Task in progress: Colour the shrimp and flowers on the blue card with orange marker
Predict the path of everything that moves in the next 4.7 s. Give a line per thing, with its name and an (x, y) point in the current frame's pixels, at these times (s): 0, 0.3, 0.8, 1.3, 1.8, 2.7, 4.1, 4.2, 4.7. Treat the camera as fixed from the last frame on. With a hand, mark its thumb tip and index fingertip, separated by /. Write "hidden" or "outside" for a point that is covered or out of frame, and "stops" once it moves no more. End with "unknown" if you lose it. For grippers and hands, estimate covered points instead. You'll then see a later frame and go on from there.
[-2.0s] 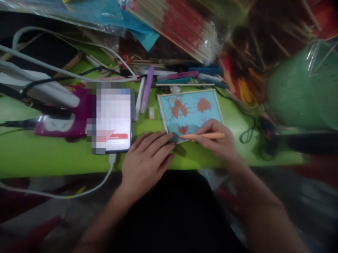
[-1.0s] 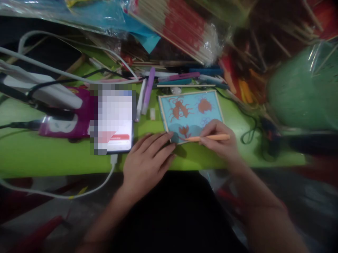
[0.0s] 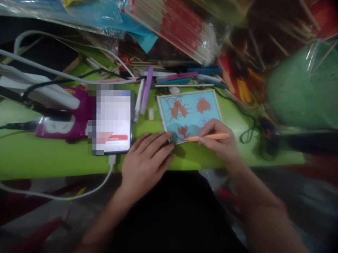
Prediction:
orange marker: (207, 138) (208, 138) (248, 119) (230, 122) (229, 121) stops
right hand: (198, 138)/(203, 138) (199, 139)/(204, 139) (245, 116)/(241, 115) (223, 121)/(223, 121) (220, 120)/(220, 121) (217, 121)/(219, 121) stops

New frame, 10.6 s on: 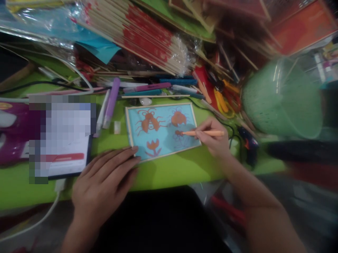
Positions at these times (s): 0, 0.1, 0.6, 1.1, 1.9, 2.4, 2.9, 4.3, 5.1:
orange marker: (203, 133) (204, 133) (204, 134) (204, 134) (200, 136) (199, 137) stops
right hand: (195, 131)/(197, 134) (195, 131)/(198, 133) (195, 132)/(198, 134) (195, 131)/(198, 133) (191, 135)/(194, 136) (190, 137)/(194, 137) (188, 138)/(191, 137) (191, 136)/(194, 137) (189, 137)/(191, 137)

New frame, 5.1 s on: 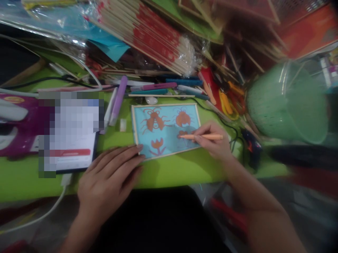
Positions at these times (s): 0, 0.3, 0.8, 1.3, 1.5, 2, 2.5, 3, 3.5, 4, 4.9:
orange marker: (202, 137) (202, 137) (202, 137) (201, 137) (202, 137) (203, 136) (203, 137) (202, 137) (209, 135) (206, 137) (206, 138)
right hand: (193, 137)/(195, 137) (193, 137)/(195, 137) (193, 137)/(195, 137) (192, 138)/(195, 138) (193, 137)/(196, 138) (194, 135)/(196, 137) (193, 137)/(196, 137) (192, 138)/(195, 138) (200, 133)/(203, 135) (197, 135)/(200, 136) (197, 136)/(199, 137)

